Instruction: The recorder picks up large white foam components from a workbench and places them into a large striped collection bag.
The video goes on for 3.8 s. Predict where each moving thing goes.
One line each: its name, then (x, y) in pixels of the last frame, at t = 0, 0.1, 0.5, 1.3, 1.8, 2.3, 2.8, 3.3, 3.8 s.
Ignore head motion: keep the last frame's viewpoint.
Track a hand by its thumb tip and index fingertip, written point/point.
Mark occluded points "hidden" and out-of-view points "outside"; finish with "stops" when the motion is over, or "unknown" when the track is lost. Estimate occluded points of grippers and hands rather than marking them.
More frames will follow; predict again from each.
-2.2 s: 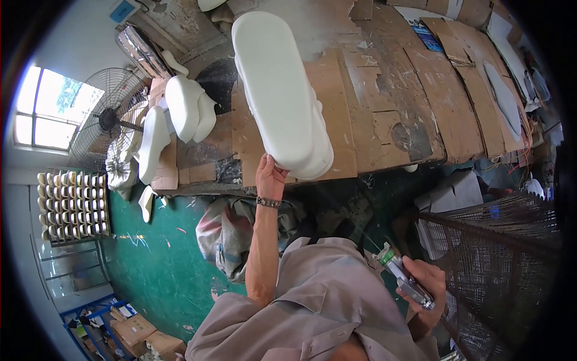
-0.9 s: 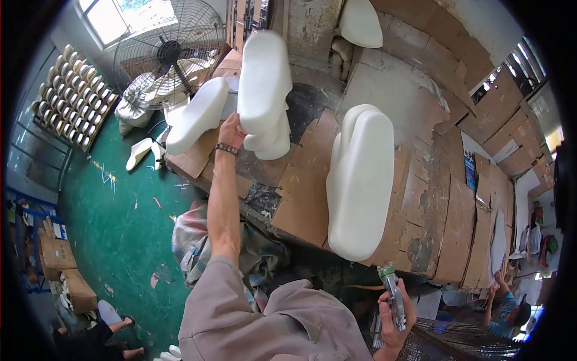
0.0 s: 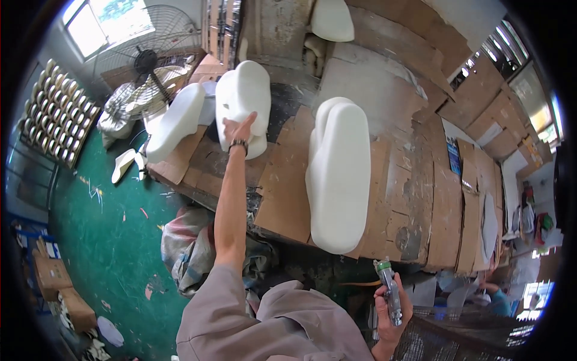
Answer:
metal spray gun with green collar: (390, 291) (391, 292) (386, 287) (395, 288) (398, 316) (403, 342) (401, 353) outside (413, 342)
white foam seat cushion: (252, 95) (250, 95) (228, 94) (233, 94) stops
white foam seat cushion: (343, 176) (343, 176) (343, 176) (343, 176) (345, 181) (346, 188) (346, 188) (346, 188) (341, 184)
left hand: (255, 114)/(231, 119) (253, 111)/(240, 116) (225, 125)/(221, 123) (263, 164)/(245, 154) (323, 220)/(309, 198) (261, 274)/(260, 275) (262, 290)/(263, 291) (296, 238)/(301, 234) (308, 229)/(314, 223)
right hand: (379, 297)/(394, 276) (380, 297)/(395, 276) (378, 293)/(392, 272) (386, 292)/(402, 271) (393, 320)/(412, 300) (396, 349)/(412, 330) (394, 359)/(408, 342) outside/(403, 351) (404, 349)/(419, 330)

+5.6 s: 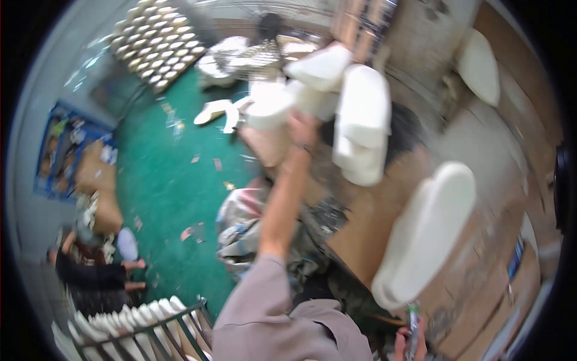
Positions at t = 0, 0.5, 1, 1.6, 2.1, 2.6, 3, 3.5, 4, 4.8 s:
metal spray gun with green collar: (412, 332) (417, 355) outside outside outside outside outside outside outside (415, 356)
white foam seat cushion: (431, 233) (433, 234) (438, 254) (435, 264) (435, 264) (435, 264) (434, 260) (439, 253) (453, 185) (352, 79)
left hand: (304, 113)/(299, 114) (382, 259)/(375, 237) (390, 272)/(384, 252) (298, 286)/(296, 285) (313, 286)/(313, 282) (329, 288)/(329, 283) (384, 285)/(378, 271) (407, 286)/(403, 273) (407, 223)/(411, 195) (299, 93)/(306, 97)
right hand: (400, 336)/(419, 321) (408, 356)/(430, 343) outside outside outside outside outside outside outside (405, 359)/(427, 344)

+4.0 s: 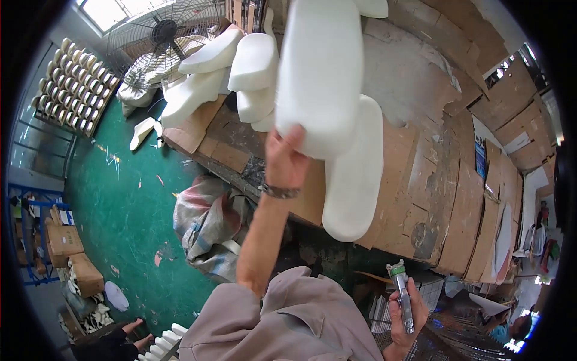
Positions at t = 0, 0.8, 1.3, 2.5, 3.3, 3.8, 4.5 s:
metal spray gun with green collar: (403, 296) (398, 272) (403, 299) (392, 358) (403, 354) (404, 323) (381, 266)
white foam seat cushion: (320, 72) (238, 49) stops
white foam seat cushion: (355, 176) (355, 176) (355, 176) (355, 176) (352, 170) (359, 144) (183, 31)
left hand: (295, 125)/(298, 106) (199, 79)/(208, 81) (278, 224)/(278, 221) (286, 262)/(284, 258) (321, 217)/(325, 213) (323, 196)/(321, 173) (156, 69)/(160, 64)
right hand: (395, 302)/(411, 278) (389, 280)/(405, 254) (396, 305)/(414, 284) outside/(396, 348) (395, 355)/(413, 341) (397, 329)/(413, 310) (376, 274)/(387, 248)

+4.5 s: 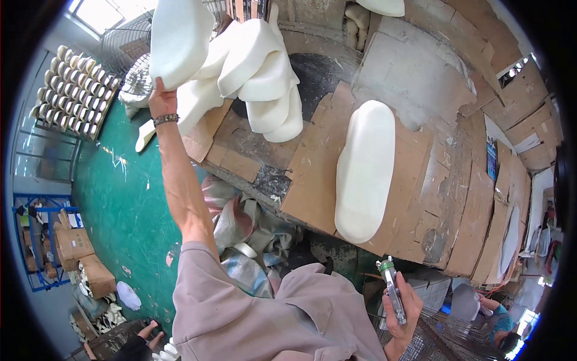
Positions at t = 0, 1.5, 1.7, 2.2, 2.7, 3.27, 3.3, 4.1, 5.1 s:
metal spray gun with green collar: (393, 290) (404, 346) (400, 354) outside outside (410, 353) (411, 351) (406, 313) (410, 317)
white foam seat cushion: (180, 36) (213, 91) stops
white foam seat cushion: (366, 171) (366, 171) (366, 171) (366, 171) (366, 171) (366, 172) (366, 171) (246, 31) (239, 51)
white foam seat cushion: hidden hidden hidden hidden hidden hidden hidden (379, 193) (402, 195)
left hand: (155, 79)/(159, 72) (271, 267)/(269, 265) (276, 265)/(274, 260) (281, 286)/(280, 281) (314, 246)/(314, 240) (339, 221)/(340, 217) (340, 220)/(341, 218) (204, 75)/(207, 74) (361, 215)/(353, 198)
right hand: (388, 297)/(401, 273) (395, 351)/(414, 336) (394, 356)/(411, 344) outside/(404, 357) outside/(394, 359) (401, 357)/(420, 343) (402, 355)/(421, 342) (400, 319)/(415, 299) (402, 321)/(421, 304)

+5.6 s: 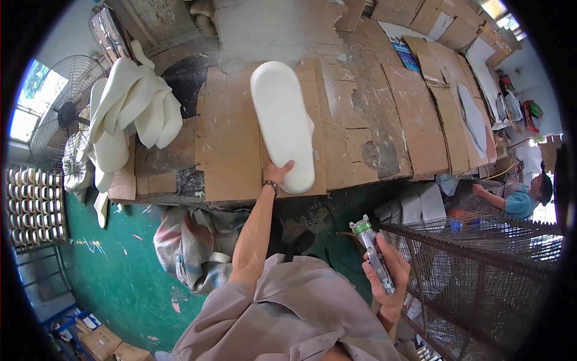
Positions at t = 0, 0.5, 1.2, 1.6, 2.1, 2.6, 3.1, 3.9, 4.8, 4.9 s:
metal spray gun with green collar: (373, 255) (382, 265) (386, 284) (390, 295) (397, 300) (408, 294) (388, 258) (291, 187) (337, 109) (328, 107)
white foam seat cushion: (283, 126) (287, 128) (288, 131) (289, 133) (288, 131) (286, 130) (271, 117) (102, 79) (85, 125) hidden
left hand: (293, 161)/(282, 154) (294, 161)/(283, 153) (282, 186)/(284, 180) (280, 186)/(283, 179) (278, 185)/(281, 178) (279, 183)/(283, 178) (261, 158)/(266, 144) (75, 111)/(82, 104) (215, 269)/(217, 265) (263, 297)/(267, 297)
right hand: (366, 263)/(380, 235) (372, 272)/(388, 246) (380, 292)/(392, 266) (385, 301)/(395, 277) (388, 309)/(397, 287) (399, 299)/(411, 278) (386, 266)/(395, 239) (306, 203)/(297, 170) (329, 118)/(345, 103) (321, 122)/(334, 107)

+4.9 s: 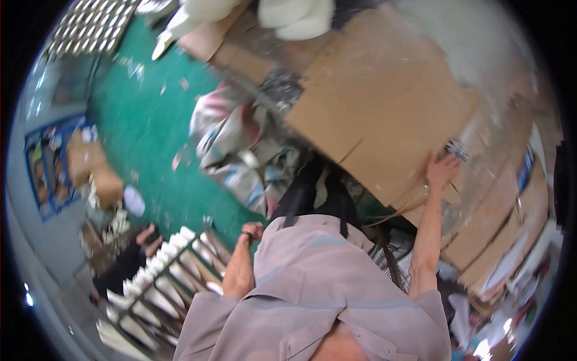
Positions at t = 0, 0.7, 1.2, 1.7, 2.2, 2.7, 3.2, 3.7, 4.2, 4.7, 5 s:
metal spray gun with green collar: (453, 152) (451, 168) (451, 168) hidden hidden hidden hidden hidden hidden hidden hidden
striped woven sack: (242, 146) (242, 146) (235, 170) (270, 196) (261, 200) (252, 193) stops
white foam seat cushion: hidden hidden hidden (231, 176) (231, 176) (227, 178) (225, 182) (218, 183) (225, 184) (227, 185) (235, 186)
white foam seat cushion: hidden hidden hidden hidden (244, 179) (244, 179) (248, 186) (255, 186) (261, 191) (261, 185) (257, 180)
left hand: (260, 225)/(262, 228) (248, 205)/(247, 200) (257, 198)/(259, 191) (262, 222)/(259, 226) (252, 214)/(251, 213) (240, 191)/(232, 191) (239, 193)/(231, 194) (240, 197)/(233, 198) (244, 206)/(236, 208) (246, 210)/(239, 211) (255, 206)/(255, 207)
right hand: (435, 152)/(455, 154) (403, 159)/(417, 146) (275, 193)/(273, 185) (323, 198)/(323, 194) (260, 176)/(265, 174) (254, 191)/(255, 186) (259, 207)/(262, 204) (271, 209)/(274, 210) (274, 210)/(277, 211) (277, 197)/(281, 199) (268, 212)/(269, 213)

